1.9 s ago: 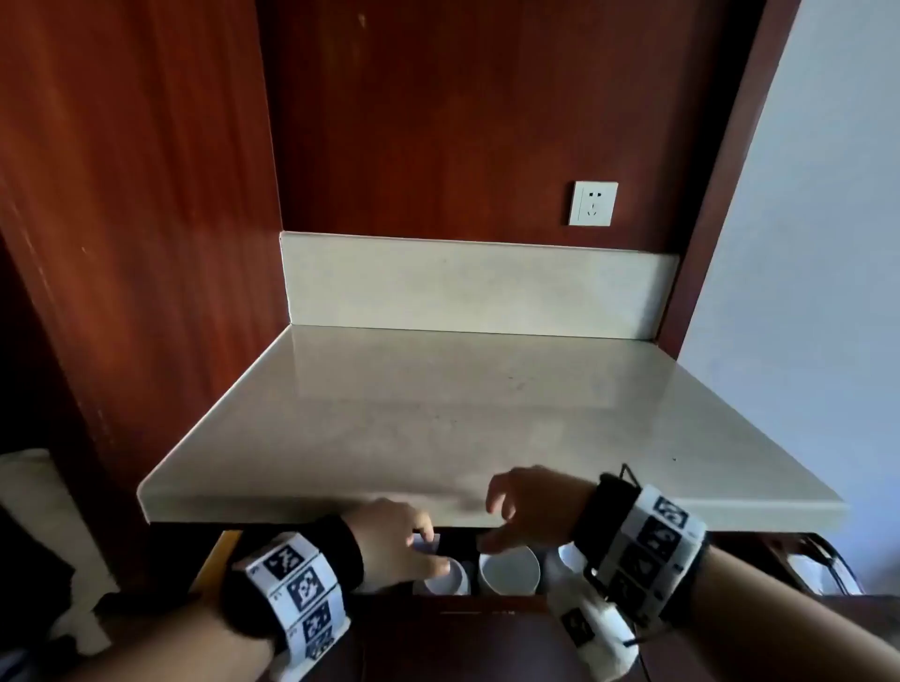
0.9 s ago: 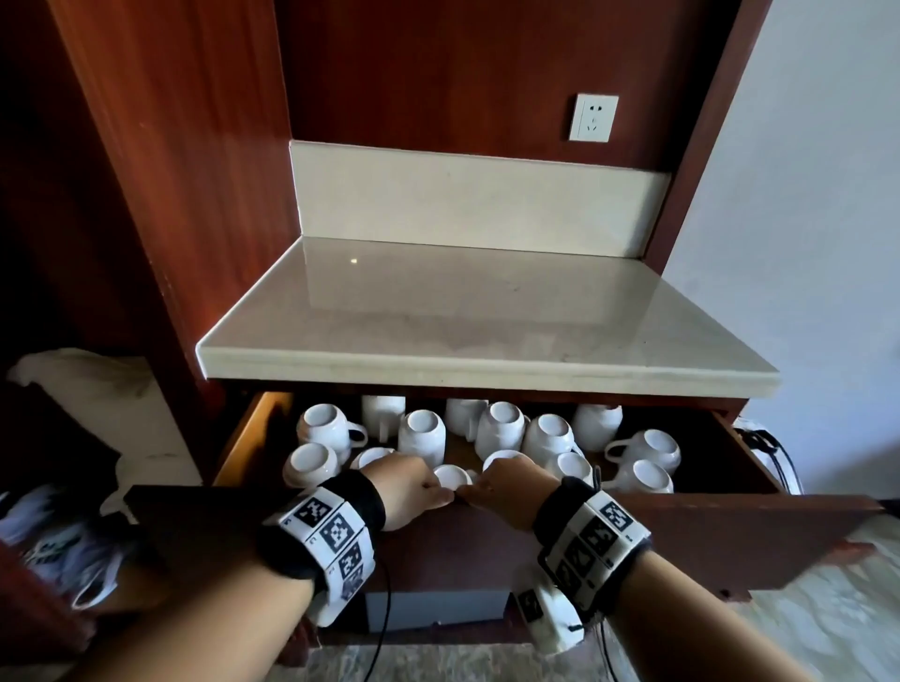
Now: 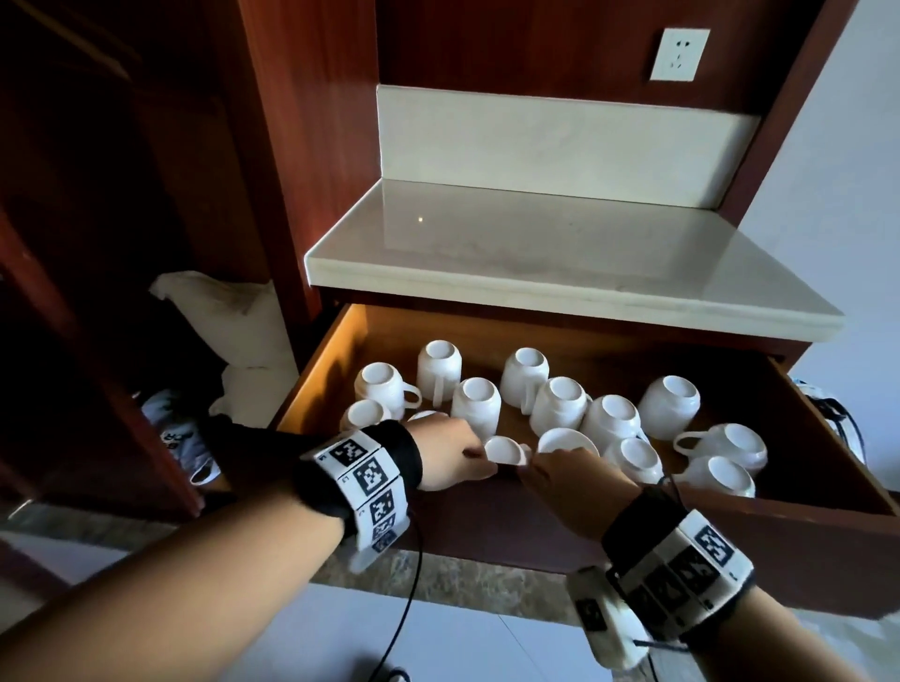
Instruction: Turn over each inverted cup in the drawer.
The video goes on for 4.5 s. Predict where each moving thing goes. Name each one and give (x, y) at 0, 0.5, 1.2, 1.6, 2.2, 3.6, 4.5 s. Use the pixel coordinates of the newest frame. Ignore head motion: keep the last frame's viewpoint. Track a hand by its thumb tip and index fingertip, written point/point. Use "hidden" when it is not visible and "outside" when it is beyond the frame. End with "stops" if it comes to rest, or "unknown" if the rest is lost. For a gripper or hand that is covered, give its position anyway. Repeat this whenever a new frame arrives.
wooden drawer: (534, 471) (524, 429) stops
white mug: (380, 388) (380, 388) (402, 438) (415, 354) (405, 322) (384, 372) (369, 315)
white mug: (364, 418) (364, 418) (364, 418) (364, 418) (364, 418) (372, 507) (414, 341)
left hand: (501, 463)/(460, 480) (343, 285)/(330, 299) (370, 346)/(363, 354) (354, 271)/(365, 277) (376, 302)/(391, 241) (383, 353)/(376, 329) (376, 312)/(391, 251)
right hand: (528, 483)/(522, 467) (416, 294)/(426, 274) (370, 380)/(364, 374) (390, 323)/(391, 276) (393, 264)/(382, 293) (386, 445)/(342, 404) (404, 281)/(382, 299)

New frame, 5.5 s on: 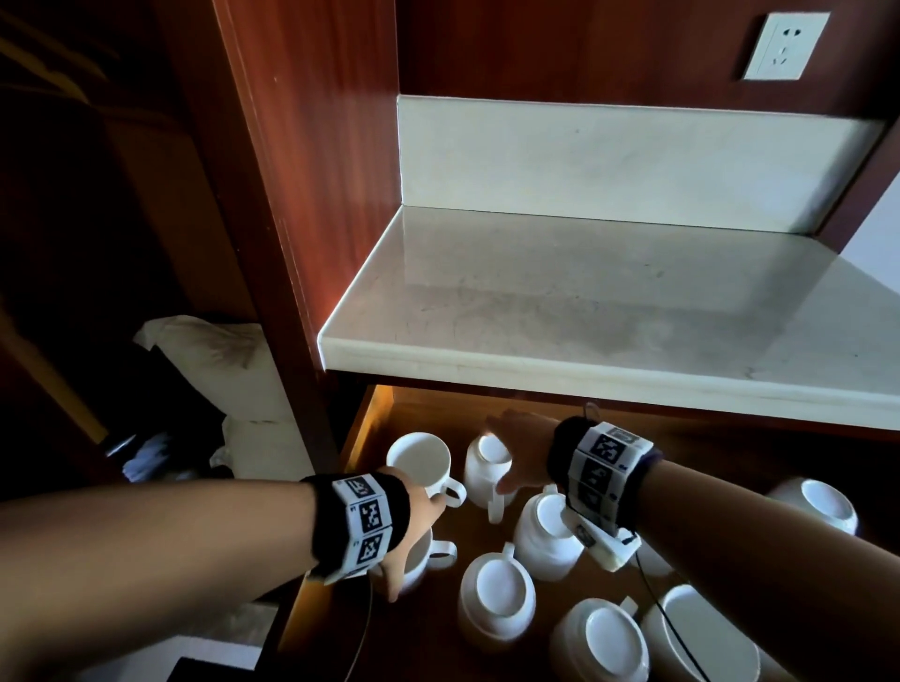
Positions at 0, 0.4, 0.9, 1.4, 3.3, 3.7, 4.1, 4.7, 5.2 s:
white mug: (413, 560) (399, 555) (406, 540) stops
white mug: (489, 470) (485, 473) (498, 437) (511, 412) (494, 459) stops
white mug: (496, 599) (496, 599) (496, 599) (496, 599) (486, 605) (564, 440) (542, 458) (520, 589) (514, 580)
left hand: (413, 565)/(428, 497) (431, 580)/(435, 488) (428, 479)/(439, 402) (500, 461)/(508, 370) (472, 459)/(443, 435) (491, 512)/(522, 387) (548, 504)/(562, 410) (494, 622)/(545, 555) (516, 628)/(534, 527)
right hand: (493, 485)/(482, 425) (488, 463)/(471, 444) (519, 471)/(489, 397) (534, 439)/(524, 395) (486, 587)/(466, 550) (579, 437)/(542, 423) (584, 405)/(566, 417) (574, 561)/(539, 483) (567, 555)/(526, 496)

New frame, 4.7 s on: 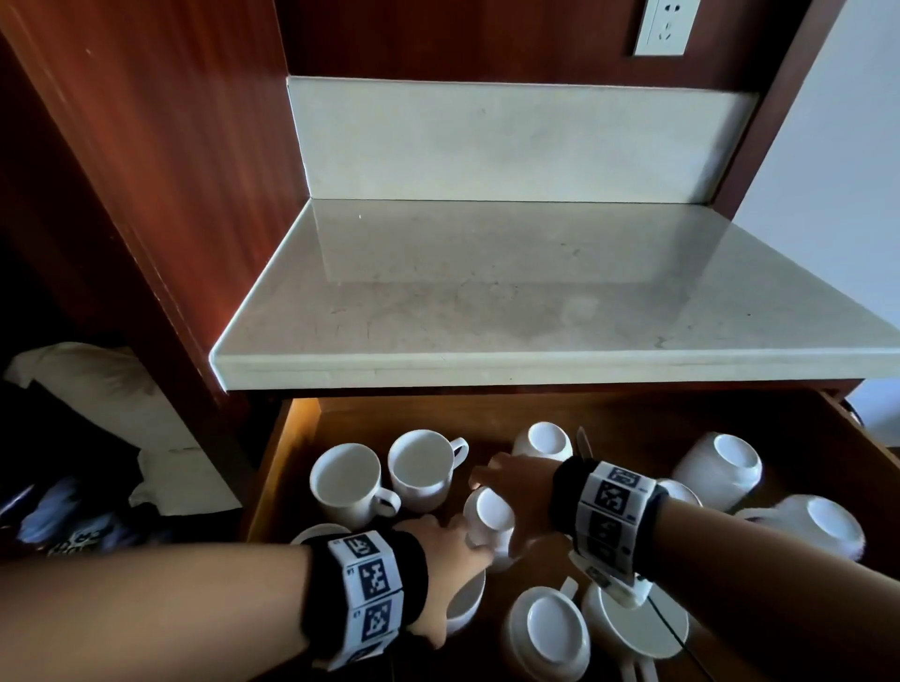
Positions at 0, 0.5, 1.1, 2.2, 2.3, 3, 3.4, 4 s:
white mug: (461, 593) (454, 585) (440, 588) stops
white mug: (489, 522) (484, 532) (514, 410) (508, 510) (510, 512) (521, 517) (520, 528) (520, 528)
white mug: (543, 444) (543, 444) (543, 444) (543, 444) (543, 444) (540, 464) (537, 456) (648, 388)
left hand: (435, 635)/(483, 553) (456, 638)/(470, 526) (495, 478)/(505, 353) (509, 546)/(510, 481) (510, 549)/(509, 483) (543, 528)/(520, 452) (558, 495)/(538, 446) (635, 442)/(626, 334)
right hand: (512, 554)/(474, 479) (506, 549)/(462, 494) (539, 430)/(507, 393) (568, 429)/(567, 394) (572, 438)/(566, 399) (544, 477)/(514, 427) (544, 476)/(521, 427) (652, 373)/(610, 389)

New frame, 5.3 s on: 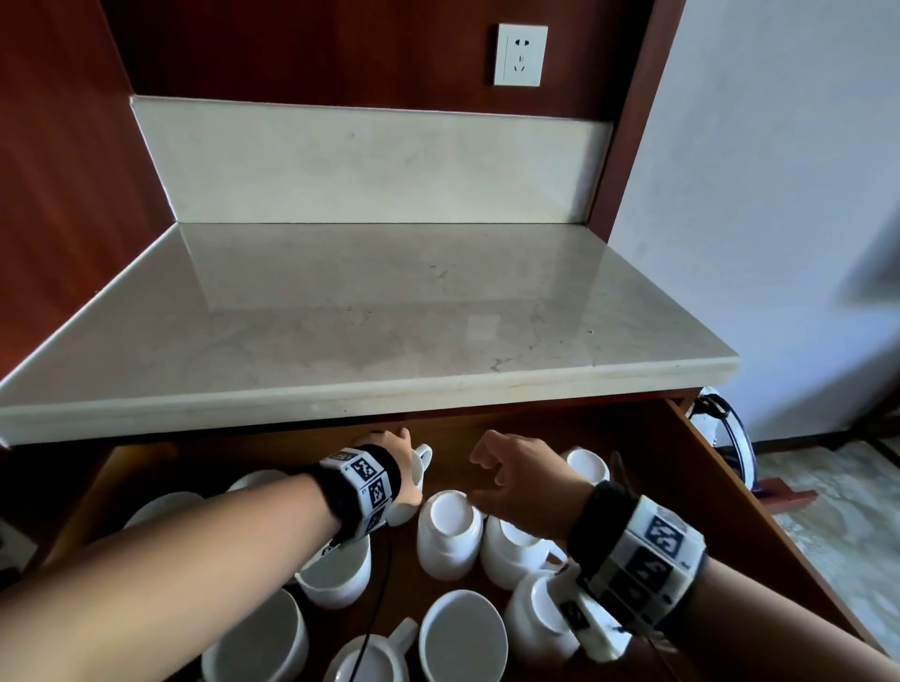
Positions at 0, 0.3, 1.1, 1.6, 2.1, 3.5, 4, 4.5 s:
white mug: (405, 492) (395, 486) (389, 477) stops
white mug: (450, 533) (442, 541) (476, 447) (456, 511) (457, 523) hidden (450, 520) (450, 520)
white mug: (367, 661) (367, 661) (367, 661) (367, 661) (367, 661) (362, 590) (389, 510) (377, 625)
left hand: (420, 491)/(398, 420) (408, 488)/(378, 452) (464, 493)/(455, 392) (456, 550)/(461, 476) (462, 554)/(453, 492) (311, 521)/(313, 474) (370, 570)/(377, 452) (382, 680)/(394, 573)
right hand: (464, 495)/(469, 456) (456, 564)/(424, 491) (483, 435)/(467, 432) (538, 449)/(544, 429) (529, 469)/(533, 444) (369, 651)/(339, 542) (399, 527)/(405, 467) (476, 475)/(486, 442)

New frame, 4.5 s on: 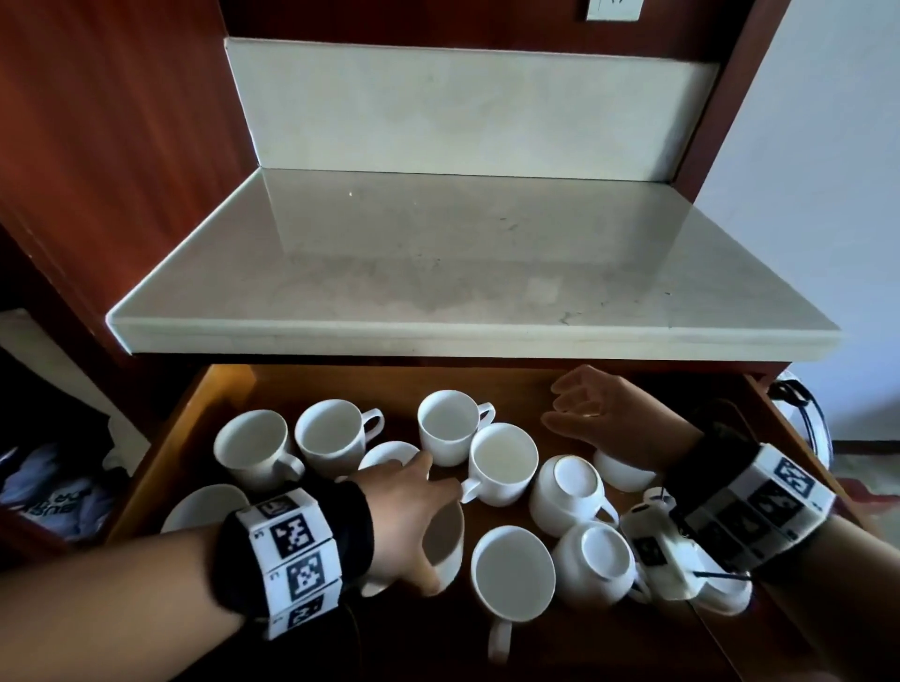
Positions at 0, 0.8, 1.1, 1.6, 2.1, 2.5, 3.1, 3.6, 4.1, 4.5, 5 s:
white mug: (433, 546) (433, 574) (407, 568) stops
white mug: (567, 494) (561, 491) (601, 404) (634, 398) (593, 467) (589, 487) stops
white mug: (624, 470) (624, 470) (624, 470) (624, 470) (624, 470) (653, 447) (639, 431) (743, 394) (718, 410) (678, 431) (672, 428)
left hand: (440, 587)/(452, 501) (448, 625)/(452, 528) (536, 460)/(532, 391) (643, 446)/(628, 362) (633, 478)/(582, 418) (627, 497)/(581, 452) (642, 454)/(602, 398) (709, 443)/(716, 339) (699, 430)/(724, 378) (665, 443)/(693, 422) (673, 449)/(687, 393)
right hand: (539, 420)/(549, 392) (562, 511)/(561, 454) (599, 416)/(618, 379) (679, 355)/(655, 408) (700, 388)/(703, 397) (654, 462)/(636, 395) (655, 461)/(626, 396) (762, 420)/(719, 369) (793, 383)/(779, 349) (807, 420)/(789, 380) (768, 473)/(731, 421)

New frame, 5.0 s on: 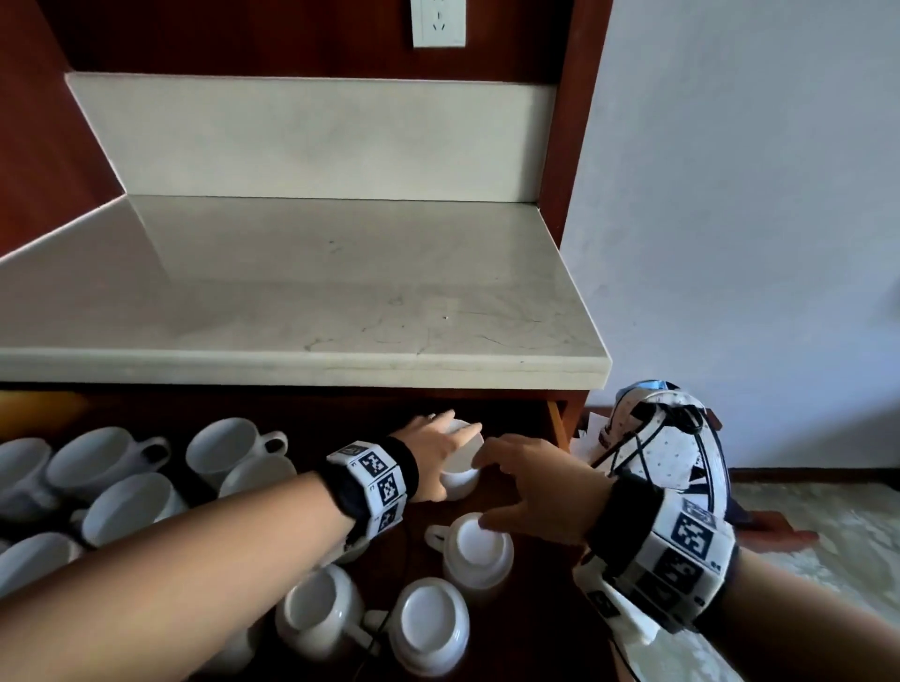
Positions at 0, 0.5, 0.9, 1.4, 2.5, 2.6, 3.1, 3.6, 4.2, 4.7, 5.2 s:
white mug: (477, 553) (461, 561) (469, 542) (473, 459) (491, 544) (494, 544) (460, 548) stops
white mug: (429, 626) (429, 626) (429, 626) (429, 626) (429, 626) (429, 626) (429, 626) (402, 631) (406, 512) (445, 629) (443, 624)
left hand: (444, 484)/(478, 422) (417, 509)/(428, 447) (429, 493)/(417, 427) (473, 451)/(470, 425) (478, 576)/(489, 518) (485, 578)/(491, 517) (404, 513)/(395, 485) (344, 534)/(340, 496) (406, 562)/(416, 453) (417, 666)/(466, 580) outside/(464, 561)
right hand: (476, 515)/(466, 455) (482, 587)/(436, 532) (476, 575)/(458, 481) (475, 504)/(499, 393) (512, 471)/(512, 398) (510, 475)/(508, 402) (432, 636)/(400, 567) (386, 611)/(385, 590) (397, 563)/(423, 451) (445, 456)/(464, 385) (422, 476)/(435, 412)

